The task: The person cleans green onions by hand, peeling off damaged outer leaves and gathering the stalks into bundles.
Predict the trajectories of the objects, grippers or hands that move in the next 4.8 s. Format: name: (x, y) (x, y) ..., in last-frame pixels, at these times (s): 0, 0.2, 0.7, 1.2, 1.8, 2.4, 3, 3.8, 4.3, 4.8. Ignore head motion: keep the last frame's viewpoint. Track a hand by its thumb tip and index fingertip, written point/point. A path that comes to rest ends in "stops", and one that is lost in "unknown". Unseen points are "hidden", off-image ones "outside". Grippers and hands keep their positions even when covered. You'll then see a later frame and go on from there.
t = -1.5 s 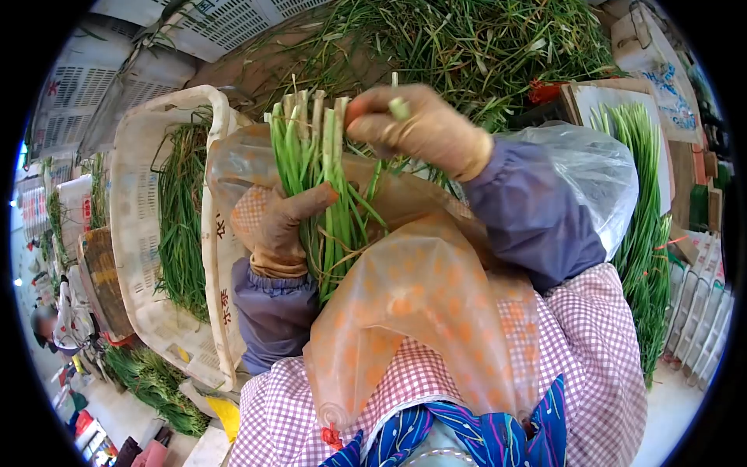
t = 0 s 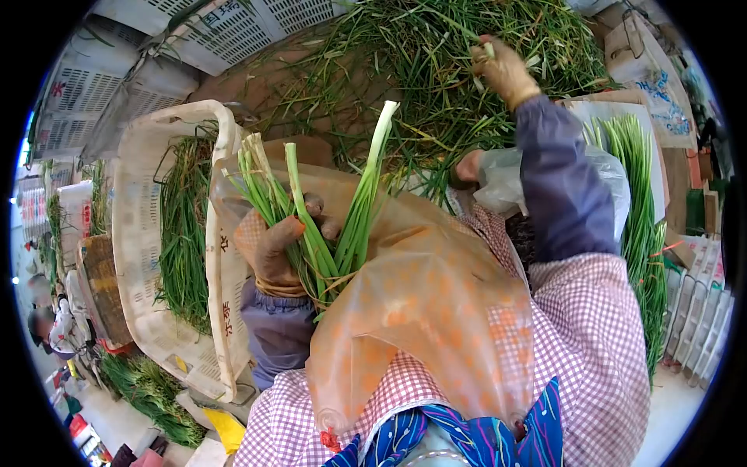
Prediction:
bunch of unpeeled green onions: (309, 228) (318, 227) (307, 227) (308, 222) (320, 219) (316, 213) (330, 208) (326, 216) (315, 217) (325, 213)
bunch of peeled green onions: (473, 117) (425, 176) (429, 173) (394, 205) (419, 185) (406, 192) (417, 183) (415, 191) (457, 151) (430, 171)
left hand: (295, 222)/(297, 185) (300, 208)/(306, 184) (301, 200)/(298, 179) (327, 212)/(317, 189) (329, 221)/(336, 202) (343, 218)/(335, 193) (350, 208)/(353, 195) (318, 196)/(325, 180) (317, 196)/(330, 192) (324, 194)/(339, 191)
right hand: (472, 46)/(476, 44) (376, 124)/(359, 144) (384, 132)/(376, 134) (341, 205)/(320, 193) (373, 140)/(372, 138) (342, 186)/(353, 195) (362, 119)/(348, 140) (345, 176)/(345, 172) (438, 78)/(437, 58) (384, 117)/(388, 108)

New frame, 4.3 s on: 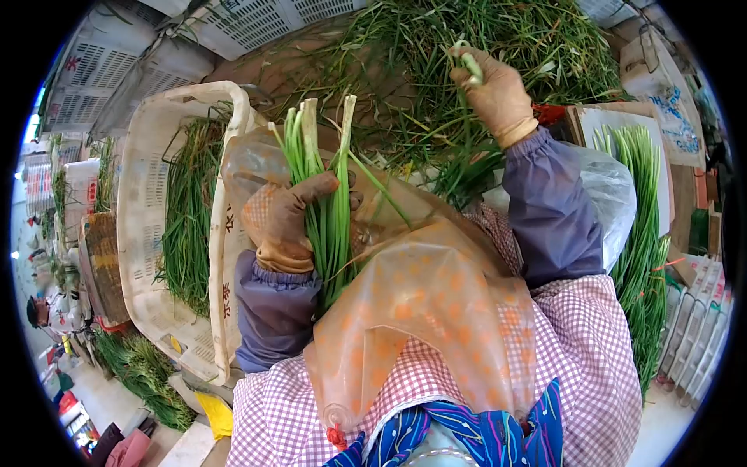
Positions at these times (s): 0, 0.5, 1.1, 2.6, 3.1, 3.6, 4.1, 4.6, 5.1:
bunch of peeled green onions: (469, 146) (442, 162) (426, 180) (455, 99) (423, 176) (423, 179) (410, 179) (446, 163) (428, 183)
left hand: (328, 178)/(342, 176) (336, 176)/(350, 175) (339, 165)/(354, 168) (310, 173)/(326, 161) (342, 177)/(338, 169) (337, 165)/(363, 162) (360, 179)/(342, 171) (339, 177)/(336, 171) (352, 175)/(346, 168)
right hand: (455, 72)/(454, 53) (400, 105)/(404, 97) (362, 162)/(358, 162) (497, 25)/(478, 32) (367, 141)/(364, 134) (360, 134)/(354, 133) (353, 140)/(358, 141) (416, 91)/(414, 97) (359, 155)/(373, 161)

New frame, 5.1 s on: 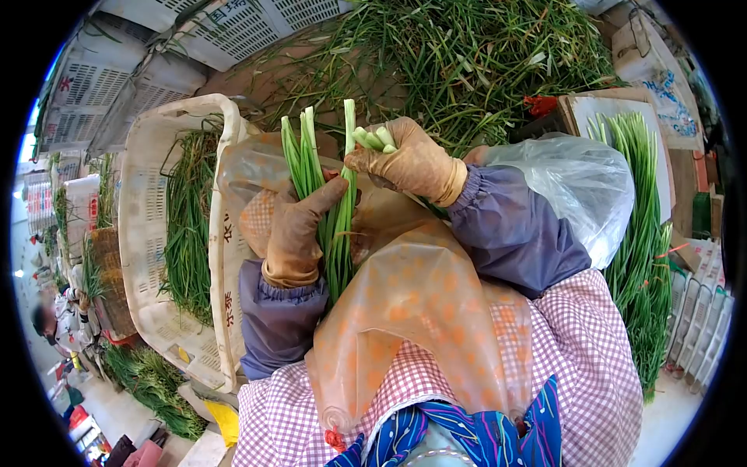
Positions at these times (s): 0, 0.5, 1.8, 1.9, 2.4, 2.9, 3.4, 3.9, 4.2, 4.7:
bunch of unpeeled green onions: (324, 196) (313, 205) (299, 194) (304, 193) (345, 185) (323, 195) (314, 183) (334, 185) (338, 175) (341, 169)
bunch of peeled green onions: (414, 184) (479, 150) (451, 127) (451, 102) (417, 162) (434, 134) (465, 131) (426, 151) (431, 140) (458, 145)
left hand: (339, 180)/(333, 174) (321, 193)/(320, 180) (291, 160)/(313, 151) (296, 159)/(315, 152) (351, 168)/(371, 161) (330, 162)/(324, 149) (305, 146)/(318, 135) (349, 145)/(347, 144) (352, 138)/(352, 138) (332, 135)/(342, 127)
right hand: (343, 160)/(358, 166) (452, 62)/(453, 59) (488, 19)/(473, 25) (556, 4)/(545, 3) (362, 96)/(351, 94) (464, 38)/(450, 35) (443, 52)/(433, 53) (399, 69)/(397, 74) (423, 54)/(414, 63) (439, 63)/(429, 67)

